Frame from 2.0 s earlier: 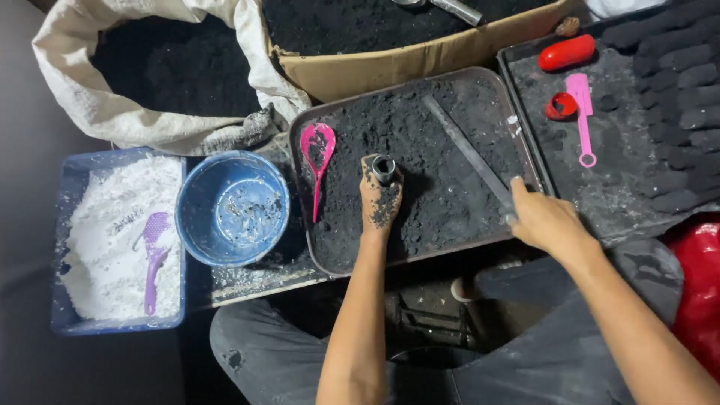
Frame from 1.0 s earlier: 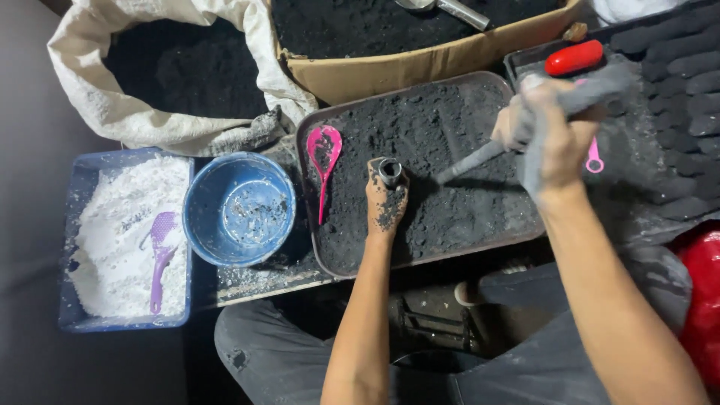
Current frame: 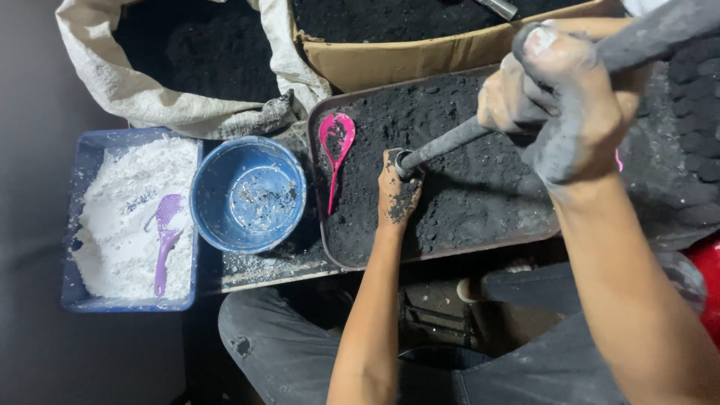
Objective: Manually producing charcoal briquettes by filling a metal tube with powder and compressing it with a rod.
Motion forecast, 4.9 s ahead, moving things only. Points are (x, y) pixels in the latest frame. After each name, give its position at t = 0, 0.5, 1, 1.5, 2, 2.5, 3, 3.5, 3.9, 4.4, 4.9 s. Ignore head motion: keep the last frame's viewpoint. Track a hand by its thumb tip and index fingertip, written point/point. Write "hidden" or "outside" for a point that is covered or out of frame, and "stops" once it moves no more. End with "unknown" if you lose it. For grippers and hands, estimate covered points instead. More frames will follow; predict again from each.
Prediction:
long dark gray rod: (518, 109) (480, 103) (483, 101) (462, 95) (452, 102) (458, 105) (439, 111) (420, 80) (419, 90) (431, 97) (417, 105)
left hand: (416, 170)/(409, 157) (414, 168)/(405, 158) (417, 170)/(407, 159) (412, 171)/(404, 159) (352, 217)/(353, 207) (381, 218)/(369, 205) (427, 166)/(406, 169) (419, 163)/(406, 162) (401, 183)/(388, 163) stops
right hand: (543, 48)/(548, 114) (470, 41)/(490, 86) (458, 58)/(481, 101) (426, 70)/(432, 93) (419, 23)/(425, 93) (430, 68)/(432, 74) (411, 68)/(414, 88) (385, 73)/(390, 70) (412, 48)/(411, 36) (425, 0)/(433, 54) (386, 43)/(442, 78)

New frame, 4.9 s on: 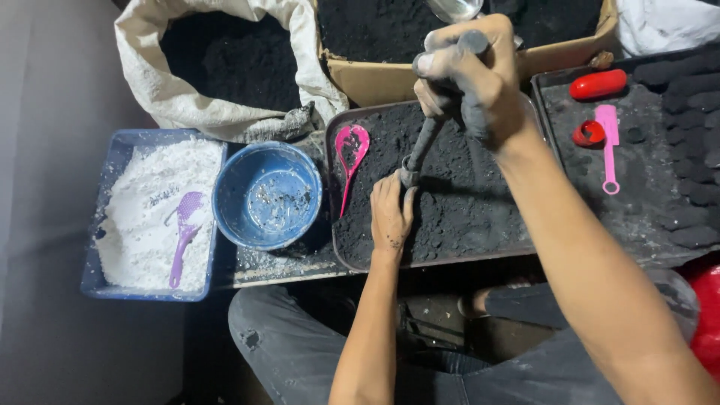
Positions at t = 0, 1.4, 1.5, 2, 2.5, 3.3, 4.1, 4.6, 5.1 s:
long dark gray rod: (439, 110) (436, 101) (442, 100) (449, 98) (529, 126) (637, 183) (640, 188) (638, 194) (643, 219)
short metal tube: (409, 173) (414, 166) (416, 164) (416, 167) (430, 173) (424, 169) (433, 168) (404, 202) (425, 211)
left hand: (412, 190)/(403, 170) (442, 174)/(408, 157) (435, 154)/(418, 167) (431, 181)/(417, 178) (434, 184)/(425, 165) (421, 177)/(406, 177) (423, 182)/(414, 172) (393, 228)/(373, 188) (414, 199)/(395, 175)
right hand: (418, 59)/(461, 89) (415, 76)/(439, 79) (422, 73)/(446, 80) (427, 80)/(446, 79) (566, 74)/(580, 74) (713, 144)/(712, 183) (712, 154)/(718, 171) (714, 165)/(714, 190) (717, 214)/(673, 198)

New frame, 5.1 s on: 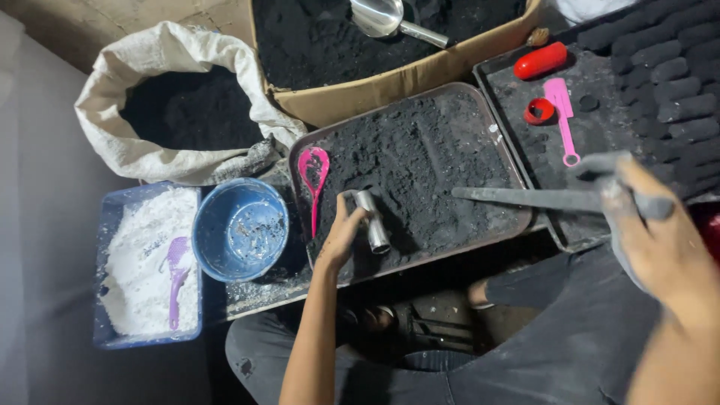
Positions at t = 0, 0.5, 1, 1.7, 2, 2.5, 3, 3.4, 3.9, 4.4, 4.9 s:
long dark gray rod: (551, 199) (525, 278) (483, 279) (443, 265) (438, 266) (436, 271) (434, 275) (433, 281) (431, 275) (431, 271) (429, 267)
short metal tube: (371, 222) (375, 209) (381, 175) (400, 183) (399, 184) (401, 185) (400, 188) (394, 193) stops
left hand: (366, 211)/(351, 190) (360, 181)/(371, 181) (355, 141)/(374, 152) (401, 163)/(404, 163) (400, 164)/(403, 168) (404, 169)/(404, 172) (403, 171)/(403, 173) (396, 177)/(396, 182) (396, 177)/(390, 184) (399, 175)/(400, 180) (404, 175)/(403, 182)
right hand: (608, 185)/(577, 173) (576, 299)/(536, 278) (514, 327)/(507, 305) (460, 301)/(463, 312) (457, 300)/(457, 301) (451, 299)/(448, 310) (448, 295)/(448, 309) (451, 299)/(452, 312) (449, 296)/(449, 308) (445, 290)/(443, 285) (446, 282)/(433, 276)

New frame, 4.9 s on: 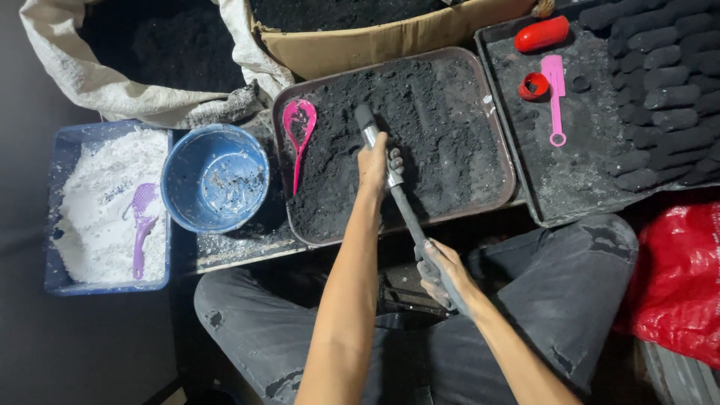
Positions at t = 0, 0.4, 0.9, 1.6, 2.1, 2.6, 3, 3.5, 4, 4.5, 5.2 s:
long dark gray rod: (413, 226) (416, 227) (465, 180) (465, 157) (509, 144) (509, 144) (509, 144) (509, 144) (509, 144) (498, 155) (450, 163)
short metal tube: (384, 156) (386, 159) (447, 112) (436, 97) (445, 96) (445, 96) (445, 96) (445, 96) (445, 96) (448, 97) (393, 102)
black charcoal briquette: (364, 116) (377, 115) (382, 116) (412, 129) (449, 176) (457, 182) (579, 172) (602, 153) (617, 151) (615, 144) (615, 144)
left hand: (395, 135)/(393, 144) (396, 138)/(394, 144) (386, 137)/(374, 93) (421, 148)/(412, 90) (458, 190)/(469, 139) (479, 186)/(474, 158) (394, 185)/(394, 166) (376, 203)/(376, 186) (377, 205)/(377, 189) (375, 201)/(370, 183) (386, 158)/(417, 123)
right hand: (425, 246)/(413, 241) (428, 248)/(412, 248) (464, 196)/(461, 197) (452, 205)/(465, 187) (455, 197)/(471, 157) (461, 197)/(475, 161) (565, 159)/(611, 145) (589, 152)/(628, 143) (601, 153)/(624, 150) (463, 165)/(468, 157) (442, 184)/(444, 167)

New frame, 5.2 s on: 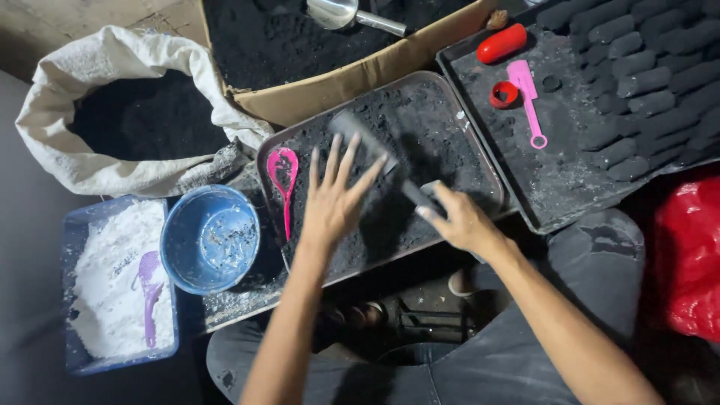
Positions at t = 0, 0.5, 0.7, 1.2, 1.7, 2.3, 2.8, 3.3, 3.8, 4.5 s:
long dark gray rod: (419, 199) (428, 182) (429, 150) (431, 143) stops
short metal tube: (363, 141) (269, 175) (302, 208) (299, 227) (300, 224) (299, 224) (316, 209) (331, 197) stops
left hand: (364, 196)/(385, 160) (277, 182)/(264, 171) (317, 217)/(302, 192) (314, 216)/(302, 218) (312, 216)/(301, 219) (312, 214)/(300, 218) (330, 203)/(317, 203) (340, 198)/(323, 192) stops
right hand: (424, 213)/(423, 195) (446, 199)/(449, 188) (436, 165)/(440, 153) (408, 204)/(410, 177) (370, 215)/(364, 179) (390, 229)/(381, 216) (386, 191)/(393, 193) (383, 173)/(399, 151) (345, 182)/(340, 153) (312, 208)/(307, 194)

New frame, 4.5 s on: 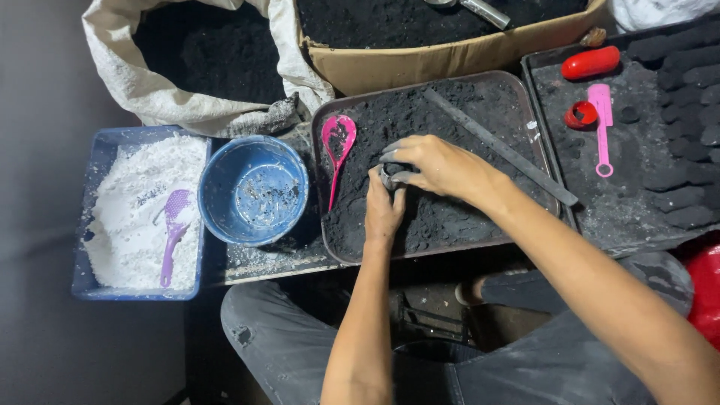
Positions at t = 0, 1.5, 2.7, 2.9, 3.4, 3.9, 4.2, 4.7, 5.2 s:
right hand: (392, 182)/(389, 166) (421, 206)/(409, 185) (398, 168)/(384, 145) (399, 170)/(379, 148) (396, 177)/(384, 139) (427, 175)/(428, 166) (409, 117)/(422, 114) (374, 134)/(367, 143) (404, 158)/(401, 142)

